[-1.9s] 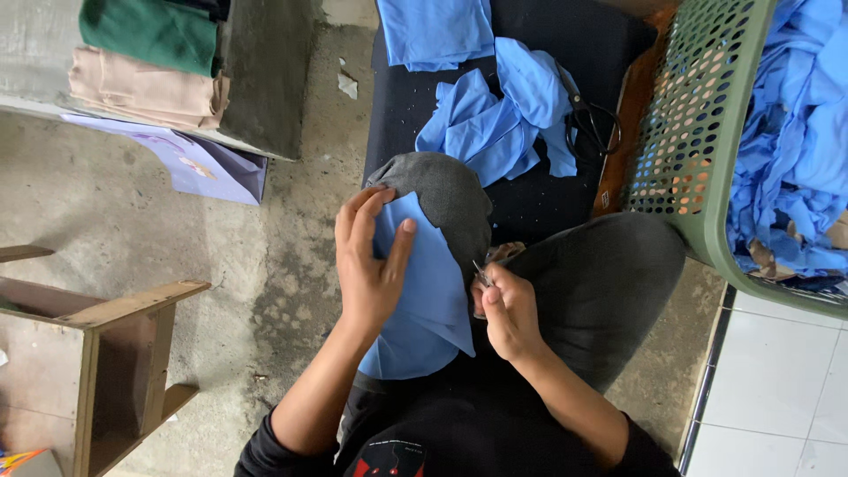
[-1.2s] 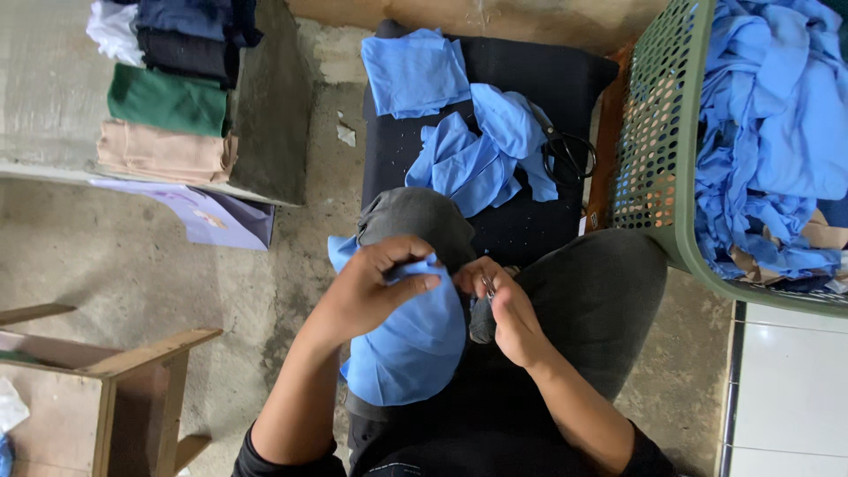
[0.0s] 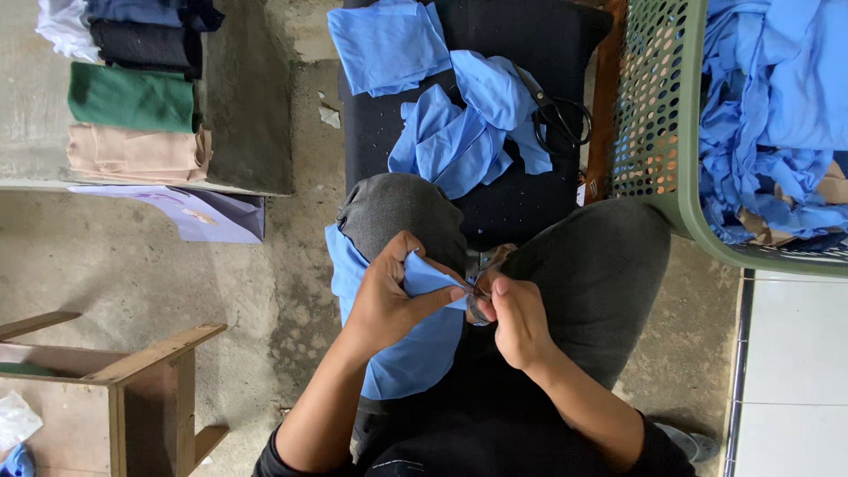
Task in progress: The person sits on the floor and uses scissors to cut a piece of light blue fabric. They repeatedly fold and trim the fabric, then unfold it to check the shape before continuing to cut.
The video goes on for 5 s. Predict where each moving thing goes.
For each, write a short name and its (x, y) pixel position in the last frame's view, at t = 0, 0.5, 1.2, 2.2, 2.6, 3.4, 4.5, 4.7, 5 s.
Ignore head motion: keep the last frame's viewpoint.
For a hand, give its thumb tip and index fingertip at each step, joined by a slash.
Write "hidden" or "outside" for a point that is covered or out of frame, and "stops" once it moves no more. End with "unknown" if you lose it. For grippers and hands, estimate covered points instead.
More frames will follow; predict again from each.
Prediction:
small metal thread snips: (480, 290) (471, 285) (467, 282) (471, 282) (470, 281) (466, 279) (461, 276) (462, 276) (496, 264)
right hand: (499, 280)/(485, 319) (486, 267)/(491, 304) (482, 264)/(487, 305) (485, 264)/(492, 304) (486, 261)/(491, 302) (483, 258)/(488, 303) (476, 256)/(479, 296) (476, 256)/(483, 301) (519, 252)/(488, 276)

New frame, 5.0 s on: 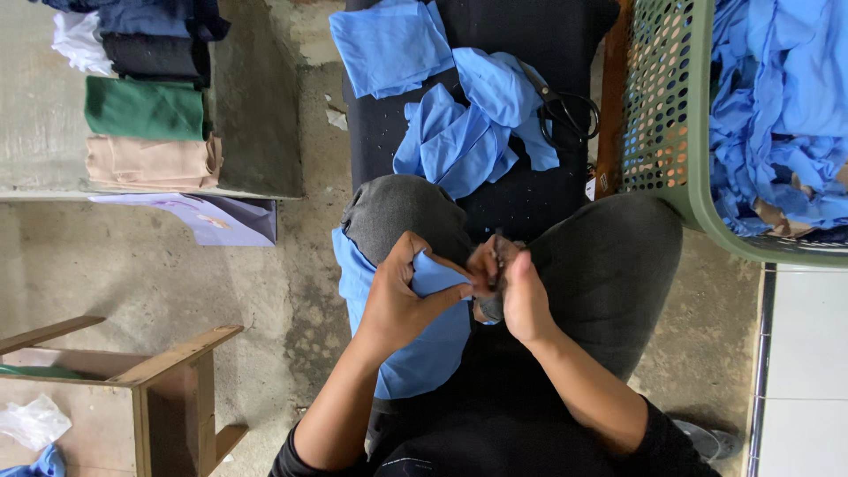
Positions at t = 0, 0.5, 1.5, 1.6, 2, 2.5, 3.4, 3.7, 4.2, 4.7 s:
light blue fabric piece: (413, 337) (372, 336) (468, 218) (463, 179) (415, 103) (382, 304) (362, 303) (367, 294) (374, 289) (311, 251)
small metal thread snips: (501, 265) (515, 270) (679, 197) (672, 170) (705, 134) (554, 331) (488, 235) (473, 229) (468, 249) (511, 193)
left hand: (470, 288)/(432, 271) (489, 340)/(460, 312) (383, 213)/(373, 210) (378, 172)/(370, 168) (238, 166)/(256, 141) (313, 383)/(322, 367) (268, 305)/(285, 318) (271, 289)/(295, 294) (310, 324)/(314, 326) (194, 316)/(157, 309)
right hand: (524, 252)/(494, 277) (466, 288)/(511, 293) (615, 203)/(644, 222) (594, 167)/(647, 190) (617, 147)/(667, 162) (504, 345)/(549, 352) (447, 241)/(479, 259) (440, 220)/(454, 245) (434, 274)/(468, 272) (441, 218)/(498, 224)

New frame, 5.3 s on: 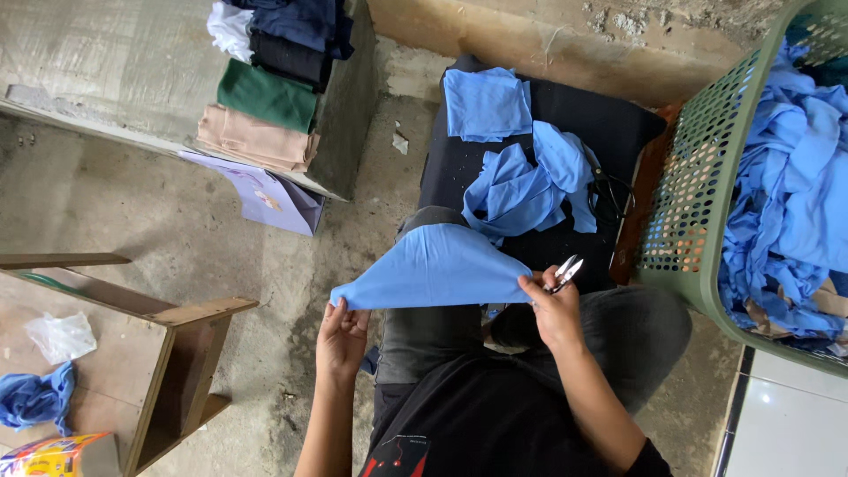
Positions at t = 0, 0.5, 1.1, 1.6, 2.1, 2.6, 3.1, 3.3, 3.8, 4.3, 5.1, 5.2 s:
light blue fabric piece: (435, 270) (441, 265) (445, 278) (458, 260) (452, 190) (436, 293) (436, 264) (439, 260) (434, 264) (435, 266) (436, 300) (438, 301)
small metal thread snips: (564, 274) (533, 295) (482, 327) (528, 266) (600, 169) (506, 356) (505, 251) (504, 257) (501, 270) (499, 282) (457, 262) (456, 261)
left hand: (341, 301)/(341, 295) (398, 333)/(406, 287) (433, 297)/(428, 294) (424, 258)/(428, 247) (413, 176)/(410, 159) (395, 366)/(418, 358) (401, 243)/(398, 237) (409, 243)/(389, 214) (379, 276)/(385, 259) (407, 291)/(404, 302) (428, 268)/(420, 254) (429, 269)/(418, 258)
right hand: (520, 275)/(550, 285) (421, 319)/(443, 312) (453, 313)/(474, 328) (481, 259)/(514, 291) (496, 168)/(565, 194) (474, 367)/(510, 360) (471, 244)/(496, 266) (475, 238)/(485, 215) (476, 260)/(485, 265) (466, 292)/(493, 298) (440, 261)/(459, 269) (438, 261)/(457, 268)

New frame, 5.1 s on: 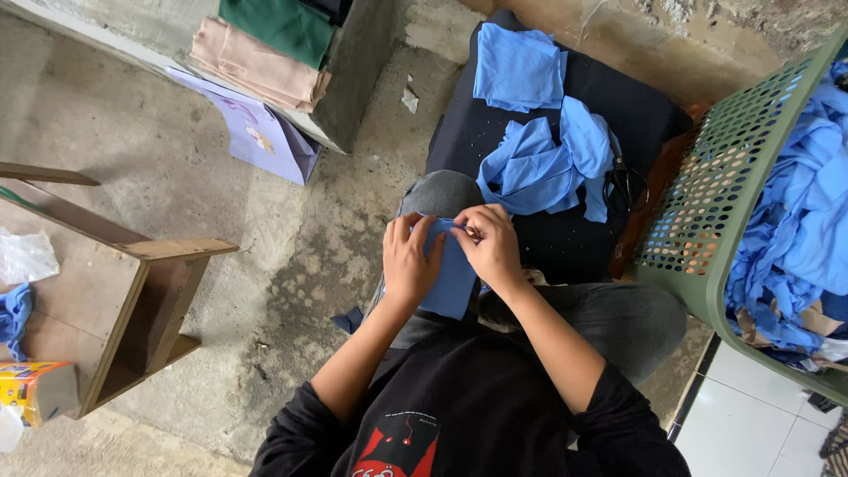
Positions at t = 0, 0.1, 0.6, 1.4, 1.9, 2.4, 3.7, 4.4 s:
small metal thread snips: (472, 233) (470, 232) (475, 238) (462, 220) (456, 222) (452, 222) stops
left hand: (440, 235)/(434, 219) (439, 237)/(431, 223) (442, 241)/(437, 237) (438, 233)/(432, 213) (433, 225)/(429, 222) (432, 226)/(426, 222) (438, 241)/(422, 219) (425, 224)/(429, 218)
right hand: (452, 229)/(473, 241) (451, 229)/(471, 239) (456, 234)/(473, 245) (449, 215)/(462, 226) (461, 215)/(462, 223) (459, 206)/(473, 224) (459, 213)/(474, 235) (461, 213)/(474, 236)

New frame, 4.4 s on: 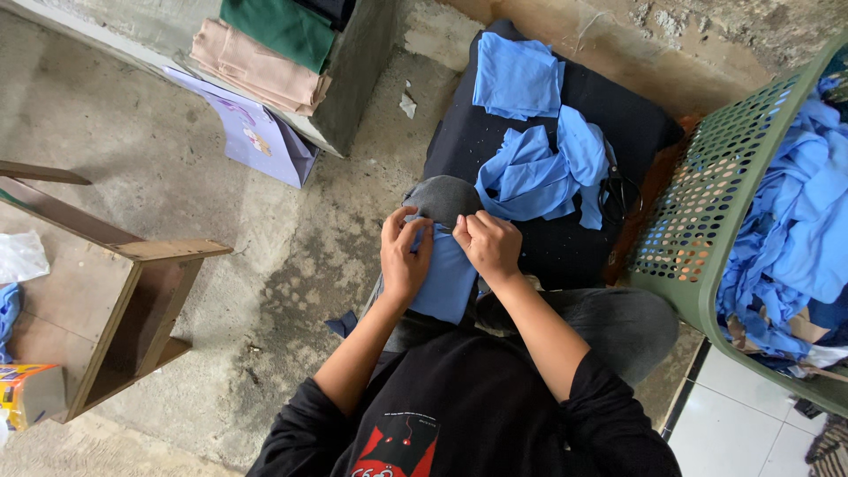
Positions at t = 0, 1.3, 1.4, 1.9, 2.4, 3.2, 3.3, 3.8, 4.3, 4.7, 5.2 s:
left hand: (427, 226)/(430, 220) (445, 244)/(428, 238) (444, 241)/(425, 239) (443, 244)/(437, 243) (436, 236)/(434, 234) (431, 226)/(433, 229) (431, 227)/(433, 230) (435, 231)/(435, 230) stops

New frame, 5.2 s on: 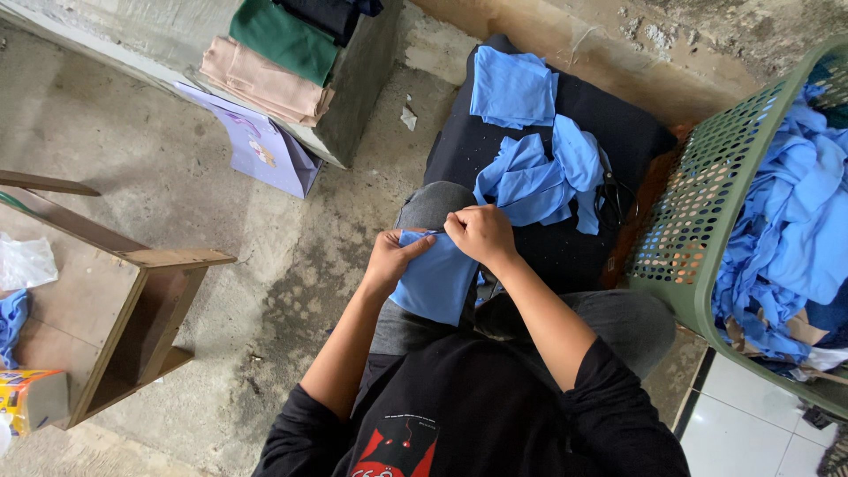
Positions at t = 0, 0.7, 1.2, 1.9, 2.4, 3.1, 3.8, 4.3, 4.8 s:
right hand: (451, 212)/(471, 237) (450, 212)/(469, 236) (449, 210)/(470, 235) (446, 210)/(470, 232) (447, 211)/(466, 235) (446, 213)/(464, 236) (442, 212)/(459, 236) (441, 214)/(457, 236) (434, 214)/(450, 238)

